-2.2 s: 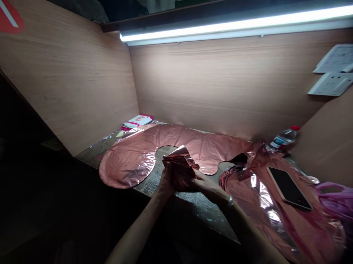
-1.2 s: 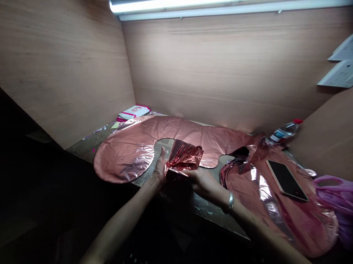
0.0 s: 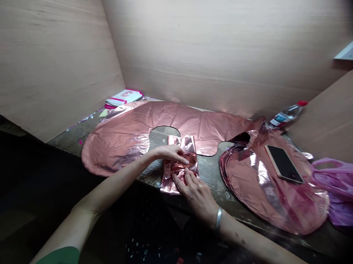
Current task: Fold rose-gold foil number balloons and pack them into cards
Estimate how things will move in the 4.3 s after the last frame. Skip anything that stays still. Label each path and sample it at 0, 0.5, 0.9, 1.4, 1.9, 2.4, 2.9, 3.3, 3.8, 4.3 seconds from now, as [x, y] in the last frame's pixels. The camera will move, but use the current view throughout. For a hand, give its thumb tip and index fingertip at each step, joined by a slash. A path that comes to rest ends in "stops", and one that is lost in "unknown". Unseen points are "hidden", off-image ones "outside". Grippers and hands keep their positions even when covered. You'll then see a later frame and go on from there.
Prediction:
folded rose-gold foil balloon: [179, 165] [179, 167] [181, 167] [180, 167] [182, 162] [182, 157] [181, 157] [181, 159] [182, 160] [183, 163]
left hand: [189, 165]/[178, 161] [182, 170]/[179, 168] [184, 170]/[181, 169] [177, 149]/[180, 164] [180, 150]/[186, 156] [182, 161]/[183, 152] [194, 207]/[190, 171] [192, 211]/[192, 174] [190, 217]/[198, 182] [186, 206]/[191, 174]
right hand: [185, 185]/[174, 174] [188, 181]/[190, 163] [188, 174]/[187, 171] [189, 177]/[189, 175] [188, 164]/[186, 162] [187, 160]/[188, 162] [186, 159]/[187, 159] [187, 160]/[187, 160] [192, 161]/[190, 158] [189, 164]/[183, 161]

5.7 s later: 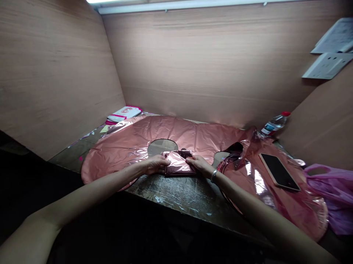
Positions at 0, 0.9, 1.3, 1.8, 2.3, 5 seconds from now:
folded rose-gold foil balloon: [179, 164] [179, 162] [180, 160] [181, 153] [183, 166] hidden
white and pink packaging card: [125, 113] [125, 113] [125, 113] [125, 113] [125, 113] [131, 109]
left hand: [175, 164]/[172, 164] [180, 174]/[182, 165] [183, 162]/[186, 162] [182, 146]/[178, 144] [186, 164]/[184, 161] [128, 116]/[129, 111]

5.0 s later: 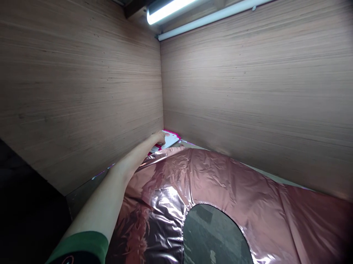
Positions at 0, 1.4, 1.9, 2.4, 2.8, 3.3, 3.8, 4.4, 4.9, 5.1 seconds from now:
white and pink packaging card: [168, 139] [165, 119] outside hidden hidden hidden hidden hidden hidden hidden
left hand: [163, 146]/[165, 138] [159, 128]/[157, 127] outside unknown

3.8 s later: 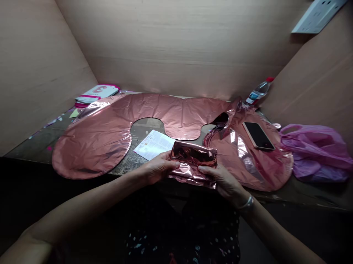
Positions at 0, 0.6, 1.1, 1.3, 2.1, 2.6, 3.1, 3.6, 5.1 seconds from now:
folded rose-gold foil balloon: [192, 164] [197, 176] [199, 177] [204, 167] [176, 154] [174, 157] [175, 158] [180, 163] [222, 202]
white and pink packaging card: [159, 147] [159, 147] [159, 147] [159, 147] [159, 147] [159, 147] [159, 147] [159, 147] [166, 157]
left hand: [184, 168]/[185, 157] [180, 151]/[187, 165] [190, 171]/[196, 169] [186, 149]/[193, 157] [174, 153]/[174, 150] [172, 154]/[168, 154] [171, 155]/[167, 154] [178, 159]/[176, 158] [174, 162]/[174, 143]
right hand: [197, 168]/[194, 160] [203, 180]/[201, 173] [205, 182]/[202, 167] [209, 170]/[206, 159] [183, 170]/[178, 153] [183, 176]/[176, 162] [186, 181]/[183, 152] [188, 169]/[177, 160] [228, 180]/[211, 185]

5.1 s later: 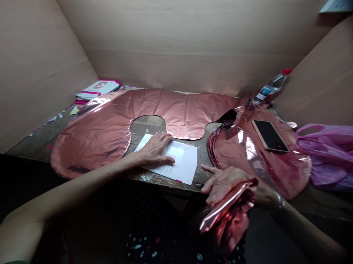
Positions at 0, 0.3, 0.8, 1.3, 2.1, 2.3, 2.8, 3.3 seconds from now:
folded rose-gold foil balloon: [229, 216] [195, 231] [198, 238] [204, 202] [194, 172] [192, 167] [201, 168] [191, 228]
white and pink packaging card: [167, 158] [167, 167] [168, 180] [166, 177] [158, 178] [158, 178] [164, 180] [160, 177]
left hand: [175, 164]/[175, 142] [176, 174]/[177, 150] [165, 218]/[181, 167] [168, 207]/[179, 161] [169, 211]/[177, 161] [171, 207]/[181, 163] [128, 184]/[116, 170] [141, 198]/[138, 191]
right hand: [238, 193]/[215, 193] [203, 210]/[189, 221] [205, 214]/[192, 229] [206, 187]/[192, 182] unknown

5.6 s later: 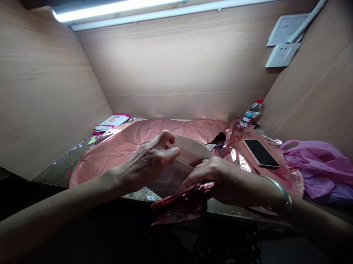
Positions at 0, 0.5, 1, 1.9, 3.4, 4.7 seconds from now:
folded rose-gold foil balloon: hidden [204, 143] [206, 166] [208, 201] [205, 201] [200, 197]
white and pink packaging card: [175, 167] [175, 186] [170, 240] [180, 252] [178, 256] [178, 248]
left hand: [170, 156]/[170, 163] [173, 159]/[171, 165] [176, 197]/[177, 202] [184, 209]/[188, 214] [192, 202]/[187, 204] [176, 212]/[183, 212]

